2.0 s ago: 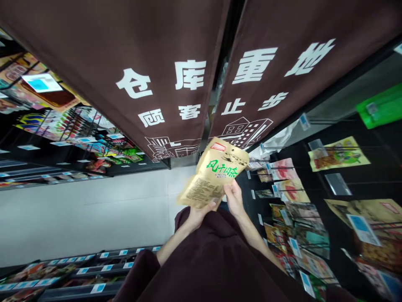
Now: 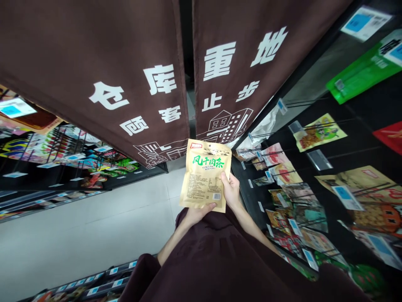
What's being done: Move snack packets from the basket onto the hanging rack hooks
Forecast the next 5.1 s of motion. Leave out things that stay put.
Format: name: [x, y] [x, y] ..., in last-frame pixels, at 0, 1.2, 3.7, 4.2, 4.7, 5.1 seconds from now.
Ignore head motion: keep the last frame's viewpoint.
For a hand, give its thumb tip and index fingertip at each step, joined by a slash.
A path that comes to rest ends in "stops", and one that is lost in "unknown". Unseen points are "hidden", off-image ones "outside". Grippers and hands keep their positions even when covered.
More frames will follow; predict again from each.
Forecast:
tan dried meat packet with green lettering: [205, 175] [205, 174] [240, 203] [238, 199] [214, 179] [204, 174]
left hand: [215, 204]/[212, 193] [211, 199]/[209, 190] [210, 213]/[213, 211] [211, 208]/[212, 205] [215, 201]/[209, 193] [206, 198]/[201, 184]

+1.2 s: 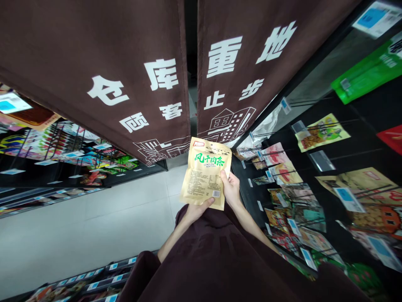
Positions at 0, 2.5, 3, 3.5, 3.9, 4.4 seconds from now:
tan dried meat packet with green lettering: [206, 174] [242, 204] [239, 199] [215, 179] [205, 174] [200, 173]
left hand: [212, 199]/[210, 190] [211, 213]/[214, 211] [212, 208]/[213, 205] [216, 201]/[210, 193] [207, 197]/[201, 184] [207, 196]/[202, 184]

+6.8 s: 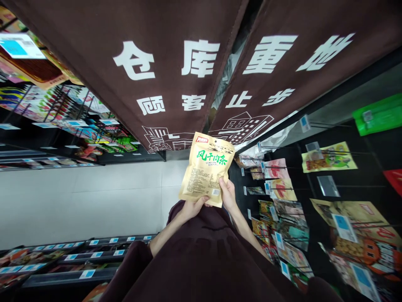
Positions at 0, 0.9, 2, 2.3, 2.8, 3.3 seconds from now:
tan dried meat packet with green lettering: [207, 169] [204, 169] [210, 176] [204, 177] [214, 171] [214, 173]
left hand: [207, 196]/[209, 203] [206, 197]/[210, 205] [209, 200]/[206, 208] [214, 206]/[209, 210] [212, 201]/[212, 199] [205, 186]/[201, 181]

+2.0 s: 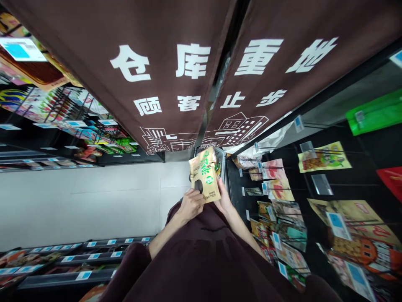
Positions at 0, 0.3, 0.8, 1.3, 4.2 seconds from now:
tan dried meat packet with green lettering: [205, 175] [198, 176] [206, 170] [205, 172] [257, 185]
left hand: [204, 199]/[201, 206] [209, 204]/[204, 208] [206, 199]/[206, 197] [199, 184]/[196, 180] unknown

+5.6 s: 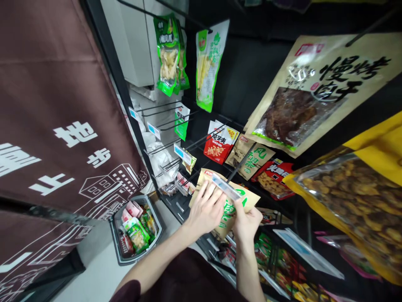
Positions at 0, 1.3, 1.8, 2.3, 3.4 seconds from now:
tan dried meat packet with green lettering: [225, 204] [248, 167] [253, 166] [253, 166] hidden
right hand: [235, 198]/[235, 206] [257, 151]/[255, 155] [195, 217]/[202, 209] [120, 274]/[120, 272] [124, 277]/[121, 271]

